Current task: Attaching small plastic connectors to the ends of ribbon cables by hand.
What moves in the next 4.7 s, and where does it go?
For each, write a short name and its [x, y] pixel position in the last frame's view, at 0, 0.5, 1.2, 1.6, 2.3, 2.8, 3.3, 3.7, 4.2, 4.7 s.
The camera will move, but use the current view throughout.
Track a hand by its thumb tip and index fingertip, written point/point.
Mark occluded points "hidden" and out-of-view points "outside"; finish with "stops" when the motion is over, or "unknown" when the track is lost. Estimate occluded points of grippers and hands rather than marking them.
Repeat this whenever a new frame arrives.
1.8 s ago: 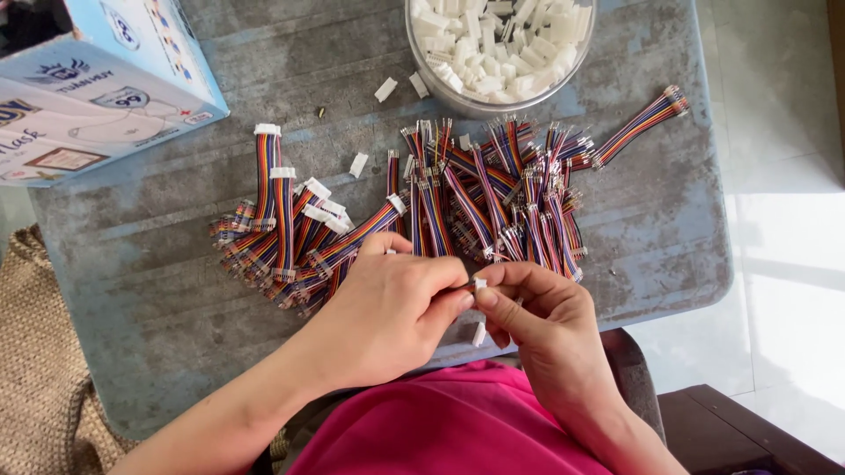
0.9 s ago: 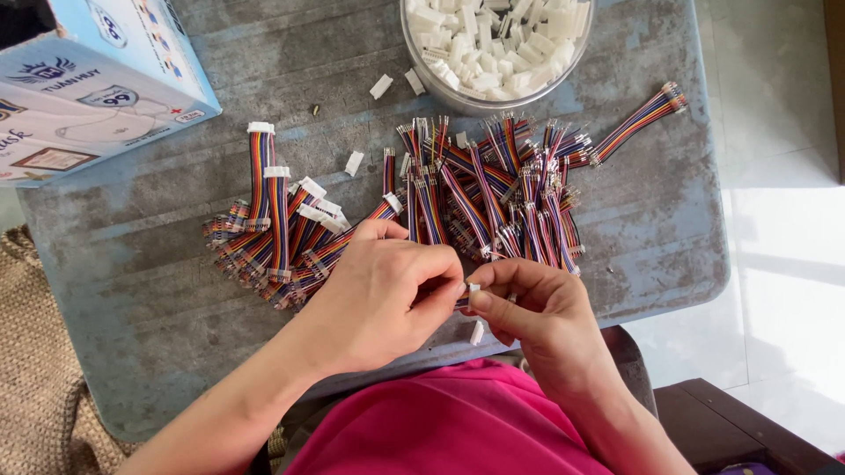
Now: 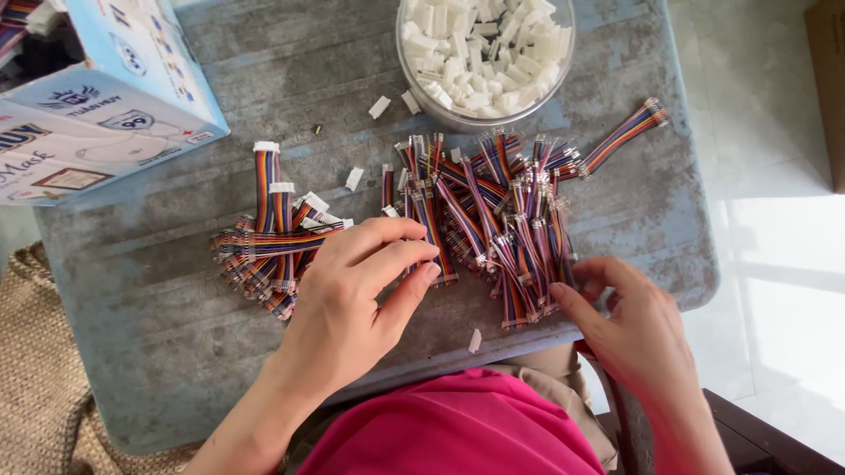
rainbow ribbon cable: [561, 251] [508, 249] [473, 275] [478, 340] [490, 304] [492, 322] [475, 317] [475, 315] [473, 314] [472, 303]
small white plastic connector: hidden hidden hidden hidden [506, 284] [489, 302] [495, 308] [494, 308] [491, 311] [490, 302]
left hand: [431, 267]/[434, 254] [519, 283]/[527, 314] [474, 242]/[504, 239] [515, 315]/[532, 326] [486, 316]/[502, 316] [481, 335]/[491, 340] [475, 330]/[466, 349] [476, 326]/[462, 350] [475, 327]/[456, 346] [474, 315]/[458, 340]
right hand: [556, 291]/[570, 283] [538, 296]/[521, 308] [493, 329]/[499, 342] [510, 277]/[492, 280] [501, 294]/[498, 277] [497, 316]/[483, 308] [501, 322]/[484, 310] [499, 322]/[482, 308] [502, 322]/[485, 305] [489, 313]/[487, 304]

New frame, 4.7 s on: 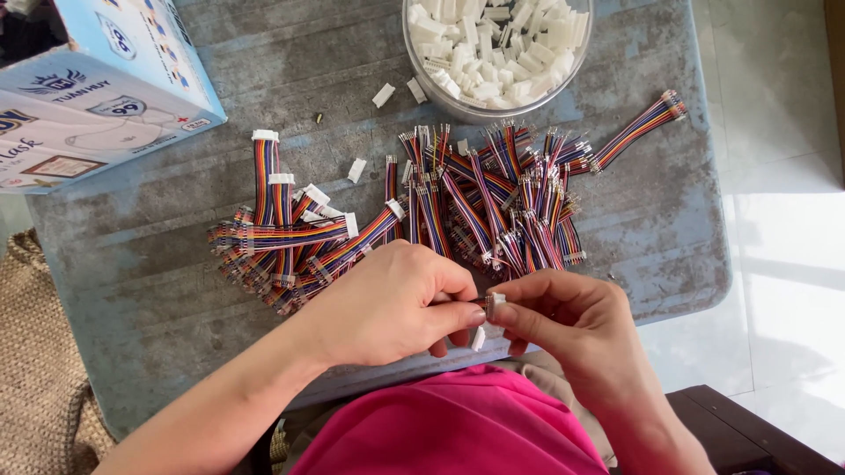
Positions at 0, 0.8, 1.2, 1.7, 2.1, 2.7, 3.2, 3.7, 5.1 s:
rainbow ribbon cable: [479, 305] [467, 297] [337, 246] [313, 251] stops
small white plastic connector: [496, 302] [480, 297] [371, 246] [369, 242] stops
rainbow ribbon cable: hidden hidden hidden hidden [560, 261] [513, 265] [477, 312] [503, 271] [484, 319]
left hand: [480, 317]/[464, 342] [460, 305]/[434, 334] [363, 258]/[335, 283] [447, 273]/[447, 245] [486, 305]/[486, 287] [526, 315]/[549, 286] [505, 289]/[529, 286] [503, 282]/[514, 288] [484, 330]/[481, 347]
right hand: [495, 314]/[493, 303] [473, 309]/[473, 303] [462, 338]/[485, 324] [611, 328]/[605, 330] [570, 299]/[582, 300] [514, 312]/[520, 348] [546, 273]/[516, 263] [546, 257]/[513, 226] [516, 316]/[501, 301]

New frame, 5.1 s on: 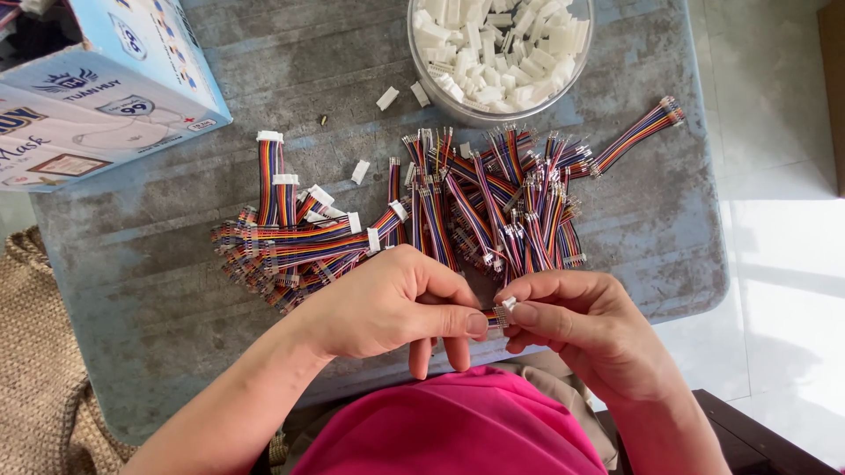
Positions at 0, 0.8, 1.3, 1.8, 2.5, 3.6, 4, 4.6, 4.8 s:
rainbow ribbon cable: [488, 318] [488, 316] [485, 313] [483, 307] [473, 314] [474, 309] [468, 318] [473, 288] [468, 283]
small white plastic connector: [508, 305] [505, 308] [502, 308] [493, 300] [492, 310] [489, 308] [480, 316] [485, 286] [480, 282]
left hand: [489, 329]/[485, 346] [486, 326]/[474, 346] [484, 322]/[475, 338] [487, 320]/[461, 346] [468, 300]/[459, 325] [477, 319]/[454, 347] [470, 327]/[454, 350] [467, 294]/[445, 306] [464, 291]/[450, 303]
right hand: [519, 316]/[505, 302] [516, 317]/[501, 300] [506, 317]/[500, 305] [494, 313]/[491, 299] [496, 318]/[489, 309] [487, 316]/[486, 309] [479, 326]/[475, 317] [484, 300]/[482, 286] [482, 294]/[480, 282]

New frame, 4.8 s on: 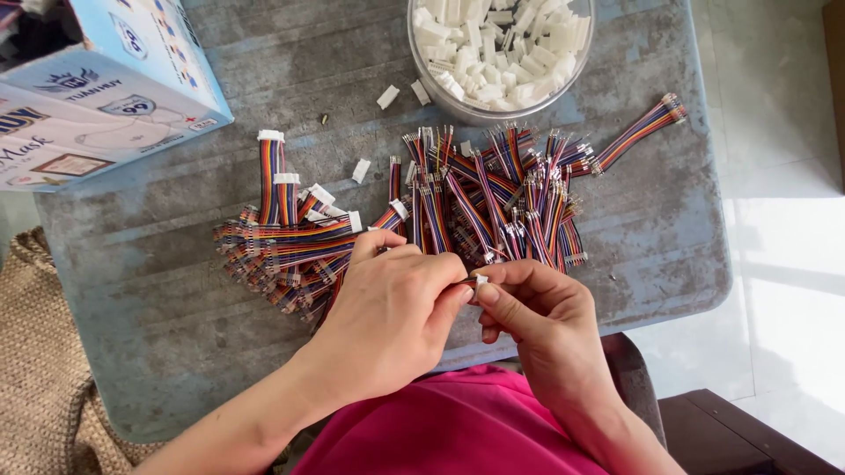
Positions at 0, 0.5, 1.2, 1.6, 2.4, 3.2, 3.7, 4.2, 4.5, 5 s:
bunch of ribbon cables with white connectors: [293, 241] [305, 239] [291, 232] [67, 178] outside outside stops
ribbon cable with white connector: hidden hidden hidden [251, 341] [251, 341] [293, 273] [100, 109] hidden hidden hidden
ribbon cable with white connector: hidden hidden [355, 232] [342, 206] [342, 206] [342, 206] [146, 104] hidden hidden hidden
left hand: [464, 289]/[451, 300] [371, 275]/[309, 184] [309, 263]/[292, 209] [150, 240]/[91, 130] outside [316, 277]/[309, 272] [131, 133]/[143, 138] [225, 98]/[222, 102] [453, 234]/[405, 145] [404, 203]/[378, 221]
right hand: [483, 292]/[481, 280] [592, 237]/[583, 226] [534, 259]/[528, 242] [516, 257]/[512, 241] [522, 245]/[520, 229] [538, 245]/[534, 229] [487, 288]/[568, 200] [541, 269]/[577, 198] [532, 266]/[561, 194] [493, 251]/[531, 195]

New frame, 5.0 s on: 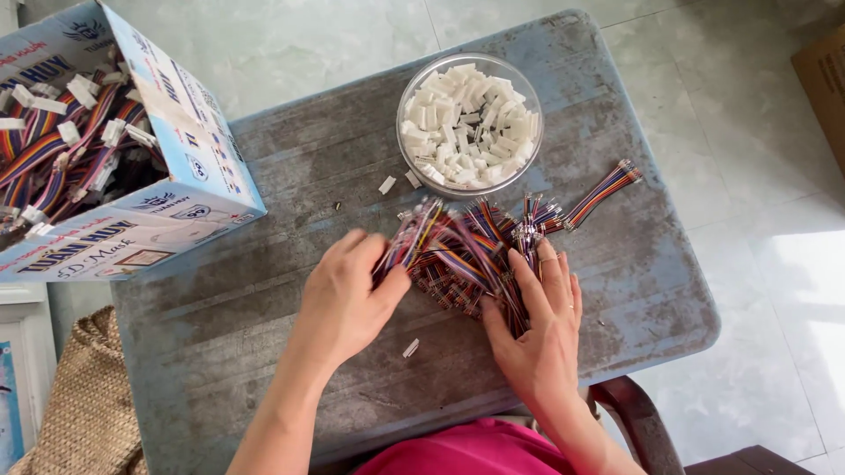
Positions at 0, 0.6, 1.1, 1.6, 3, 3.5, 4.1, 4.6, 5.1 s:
pile of bare-ended ribbon cables: [462, 257] [446, 280] [451, 313] stops
rainbow ribbon cable: [602, 194] [602, 194] [602, 194] [602, 194] [602, 194] [602, 194] [601, 201] [619, 277] [463, 398]
handful of white plastic connectors: hidden hidden hidden hidden [484, 218] [489, 334] [557, 367] [662, 358] [552, 411]
left hand: [404, 268]/[383, 286] [439, 303]/[407, 316] [362, 336]/[365, 321] [313, 324]/[321, 315] [333, 331]/[334, 314] [497, 403]/[474, 348] [569, 235]/[555, 224] [553, 298]/[548, 305] [410, 406]/[411, 413]
right hand: [486, 305]/[512, 254] [478, 296]/[485, 255] [501, 267]/[486, 245] [416, 145]/[428, 78] [487, 162]/[484, 218] [490, 290]/[485, 328] [548, 330]/[533, 311] [669, 302]/[625, 283] [513, 422]/[485, 415]

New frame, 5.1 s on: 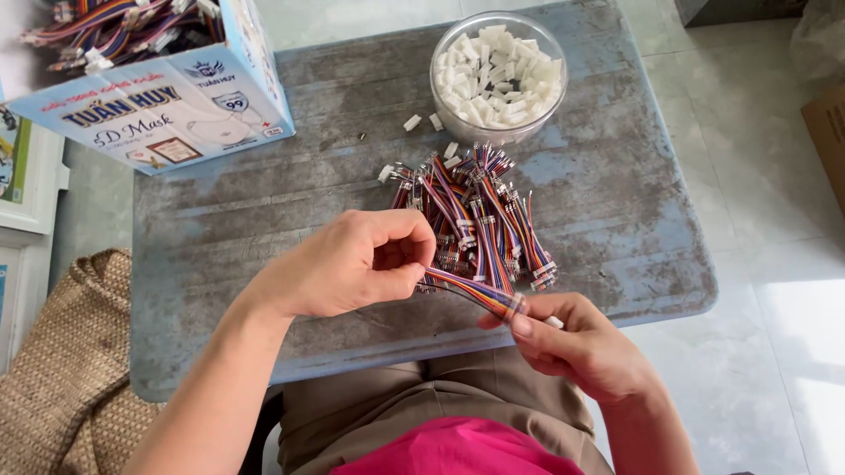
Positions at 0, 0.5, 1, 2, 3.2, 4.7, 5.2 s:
rainbow ribbon cable: [469, 290] [453, 282] [451, 294] [432, 328] [458, 331] [443, 311] [442, 310]
handful of white plastic connectors: [552, 323] [504, 332] [508, 322] [517, 302] [497, 315] [492, 303] [490, 304]
left hand: [420, 274]/[420, 276] [457, 317]/[472, 328] [459, 280]/[480, 276] [463, 306]/[466, 326] [458, 340]/[469, 350] [444, 320]/[429, 337] [441, 319]/[427, 332]
right hand: [512, 325]/[484, 329] [461, 325]/[488, 356] [464, 339]/[443, 350] [465, 294]/[455, 292] [473, 315]/[461, 290] [467, 317]/[456, 307] [464, 318]/[455, 309]

